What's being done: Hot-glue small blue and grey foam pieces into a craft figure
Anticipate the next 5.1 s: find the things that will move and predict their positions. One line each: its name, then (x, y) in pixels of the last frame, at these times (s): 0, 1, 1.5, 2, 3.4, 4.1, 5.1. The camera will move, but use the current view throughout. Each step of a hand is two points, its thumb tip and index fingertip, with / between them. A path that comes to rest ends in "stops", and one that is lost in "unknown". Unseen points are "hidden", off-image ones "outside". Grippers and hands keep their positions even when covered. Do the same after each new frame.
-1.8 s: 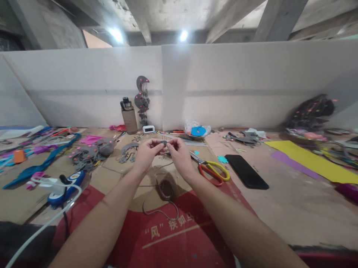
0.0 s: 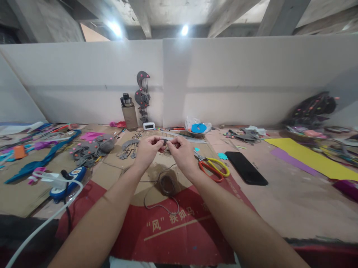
blue hot glue gun: hidden hidden hidden hidden (187, 156) hidden (176, 152)
small grey piece with trailing cord: (165, 142) (167, 144) (165, 144) (168, 144) (136, 134) (164, 139) (160, 136)
left hand: (165, 140)/(165, 141) (167, 146)/(167, 145) (163, 146)/(164, 147) (168, 145)/(167, 148) (137, 130)/(135, 132) (161, 138)/(160, 141) (160, 137)/(158, 139)
right hand: (169, 142)/(169, 146) (169, 146)/(169, 148) (167, 146)/(166, 143) (170, 144)/(170, 147) (159, 153)/(156, 156) (167, 143)/(168, 139) (181, 149)/(185, 152)

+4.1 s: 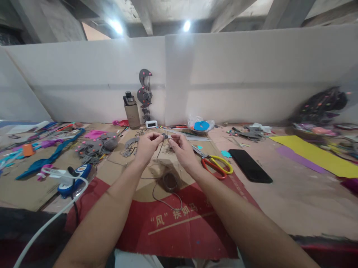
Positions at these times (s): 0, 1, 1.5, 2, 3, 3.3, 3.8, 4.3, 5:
blue hot glue gun: hidden (179, 150) (186, 142) (181, 136) (179, 138) (179, 138) (178, 138) (185, 137) hidden
small grey piece with trailing cord: (166, 136) (162, 134) (159, 133) (158, 135) (160, 136) (159, 136) (159, 136) (158, 133) (165, 136)
left hand: (164, 136)/(163, 139) (162, 135)/(161, 137) (157, 133)/(156, 136) (157, 135)/(156, 137) (161, 135)/(160, 138) (161, 135)/(159, 137) (160, 135)/(159, 138) (158, 134)/(156, 135) (164, 138)/(164, 137)
right hand: (170, 140)/(171, 137) (183, 146)/(188, 149) (184, 150)/(185, 149) (178, 147)/(177, 140) (178, 147)/(177, 139) (177, 147)/(177, 138) (178, 147)/(177, 140) (180, 146)/(181, 143) (168, 138)/(173, 136)

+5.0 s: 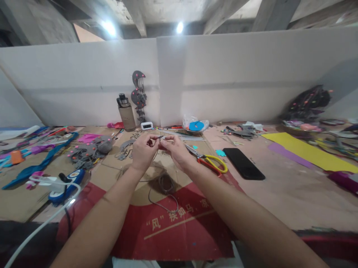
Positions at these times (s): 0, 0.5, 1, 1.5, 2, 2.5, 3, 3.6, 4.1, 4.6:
small grey piece with trailing cord: (160, 138) (162, 137) (163, 137) (162, 137) (163, 138) (164, 139) (164, 141) stops
left hand: (158, 140)/(159, 139) (162, 138)/(159, 137) (163, 139)/(161, 138) (163, 139)/(162, 138) (164, 140)/(163, 139) (163, 139)/(163, 142) (164, 139)/(163, 141) (166, 141)/(166, 144) (165, 146)/(164, 147) (166, 144)/(164, 146)
right hand: (162, 140)/(167, 138) (164, 139)/(164, 141) (165, 138)/(164, 141) (165, 137)/(164, 142) (165, 139)/(165, 143) (165, 142)/(167, 145) (167, 140)/(167, 140) (169, 142)/(169, 145) stops

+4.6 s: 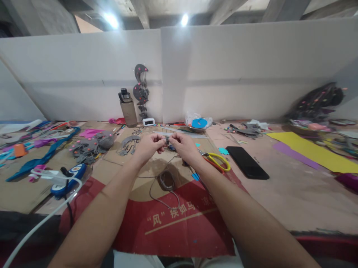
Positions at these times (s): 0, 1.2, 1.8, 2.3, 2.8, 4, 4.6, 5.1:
blue hot glue gun: (172, 149) (172, 149) (172, 149) (175, 150) (177, 150) (174, 134) (173, 134) (178, 131)
small grey piece with trailing cord: (167, 140) (167, 142) (165, 141) (157, 132) (148, 125) (153, 131) (153, 131) (151, 129)
left hand: (167, 141)/(166, 143) (166, 143)/(167, 146) (166, 142)/(164, 143) (158, 133)/(156, 133) (149, 127)/(147, 128) (154, 130)/(152, 133) (154, 130)/(153, 133) (151, 129)/(150, 131)
right hand: (169, 138)/(169, 142) (170, 141)/(170, 143) (170, 140)/(169, 139) (168, 137)/(166, 142) (180, 153)/(187, 153) (171, 144)/(170, 138) (171, 144)/(171, 135) (173, 141)/(174, 137)

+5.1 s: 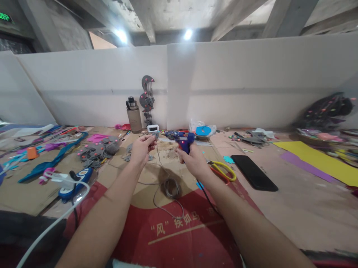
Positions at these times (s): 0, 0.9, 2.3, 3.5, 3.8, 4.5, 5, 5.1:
blue hot glue gun: (183, 138) hidden (177, 157) stops
small grey piece with trailing cord: (157, 136) (164, 138) (166, 140) (169, 141) (166, 142) (171, 143) (168, 143) (168, 142)
left hand: (157, 136)/(156, 138) (164, 139)/(162, 139) (168, 141)/(167, 142) (170, 143)/(167, 145) (168, 144)/(166, 145) (172, 142)/(171, 144) (170, 143)/(168, 144) (169, 142)/(167, 143)
right hand: (178, 148)/(179, 144) (165, 145)/(170, 141) (170, 142)/(169, 146) (170, 143)/(172, 144) (168, 143)/(170, 144) (173, 143)/(173, 146) (170, 144)/(169, 144) (170, 144)/(170, 142)

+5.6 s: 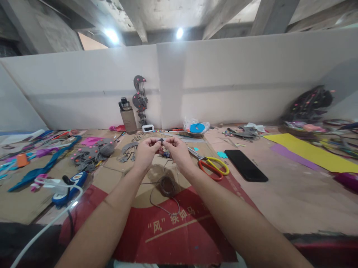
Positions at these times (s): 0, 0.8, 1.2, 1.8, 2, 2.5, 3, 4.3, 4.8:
blue hot glue gun: (167, 155) (167, 155) (167, 155) (167, 155) (167, 155) (173, 155) (173, 136) (180, 136) (178, 137)
small grey piece with trailing cord: (162, 141) (164, 142) (163, 144) (156, 139) (152, 136) stops
left hand: (164, 141)/(161, 142) (165, 144)/(165, 144) (165, 145)/(164, 146) (157, 140)/(155, 139) (152, 137)/(151, 136) (152, 137)/(153, 137) stops
right hand: (163, 142)/(165, 143) (166, 144)/(166, 145) (165, 145)/(166, 147) (169, 141)/(168, 147) (176, 148)/(180, 151) (179, 161)/(179, 155) (175, 144)/(179, 142) (177, 149)/(180, 138) (177, 149)/(180, 138)

